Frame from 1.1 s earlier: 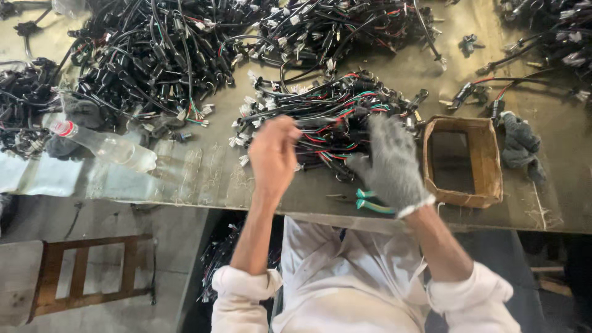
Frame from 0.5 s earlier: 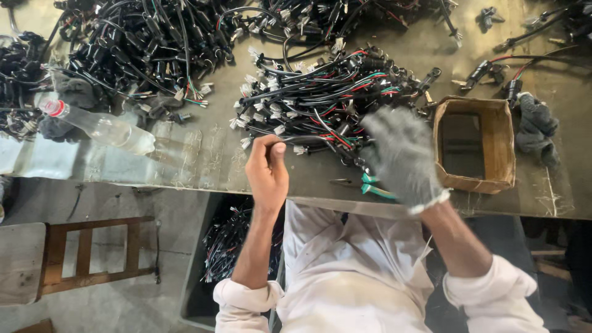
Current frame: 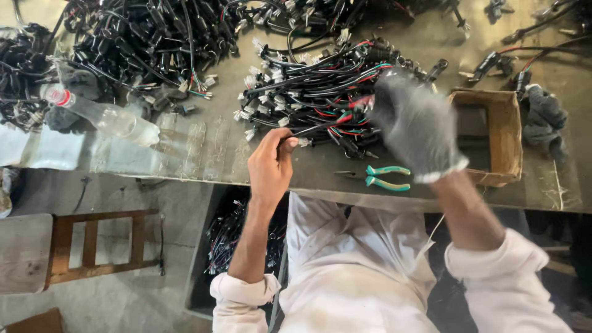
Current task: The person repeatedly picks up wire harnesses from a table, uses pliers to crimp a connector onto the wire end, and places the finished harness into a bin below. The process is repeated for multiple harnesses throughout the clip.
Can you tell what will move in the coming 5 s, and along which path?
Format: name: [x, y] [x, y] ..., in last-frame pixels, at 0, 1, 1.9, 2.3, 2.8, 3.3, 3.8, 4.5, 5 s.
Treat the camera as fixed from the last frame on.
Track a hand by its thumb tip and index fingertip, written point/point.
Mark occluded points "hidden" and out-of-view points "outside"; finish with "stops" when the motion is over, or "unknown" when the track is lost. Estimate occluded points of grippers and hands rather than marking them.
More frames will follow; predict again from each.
black wire harness with white connector: [326, 125] [345, 208] [390, 187] [419, 208] [427, 219] [395, 207] [369, 193] [377, 201] [373, 191]
teal-handled needle-nose pliers: [372, 177] [372, 177] [372, 177] [372, 177] [372, 177] [372, 177] [385, 228] [368, 233] [367, 240]
left hand: [295, 136]/[290, 133] [324, 205]/[315, 195] [363, 237]/[361, 221] [360, 240]/[358, 225] [362, 245]/[363, 232] [355, 241]/[361, 228] [345, 230]/[336, 212] [346, 237]/[343, 224] [349, 232]/[339, 214]
right hand: [372, 113]/[386, 92] [363, 213]/[360, 206] [378, 224]/[372, 212] [371, 236]/[373, 221] [365, 246]/[372, 231] [363, 237]/[366, 227] [380, 213]/[379, 210] [364, 240]/[360, 224] [358, 250]/[365, 238]

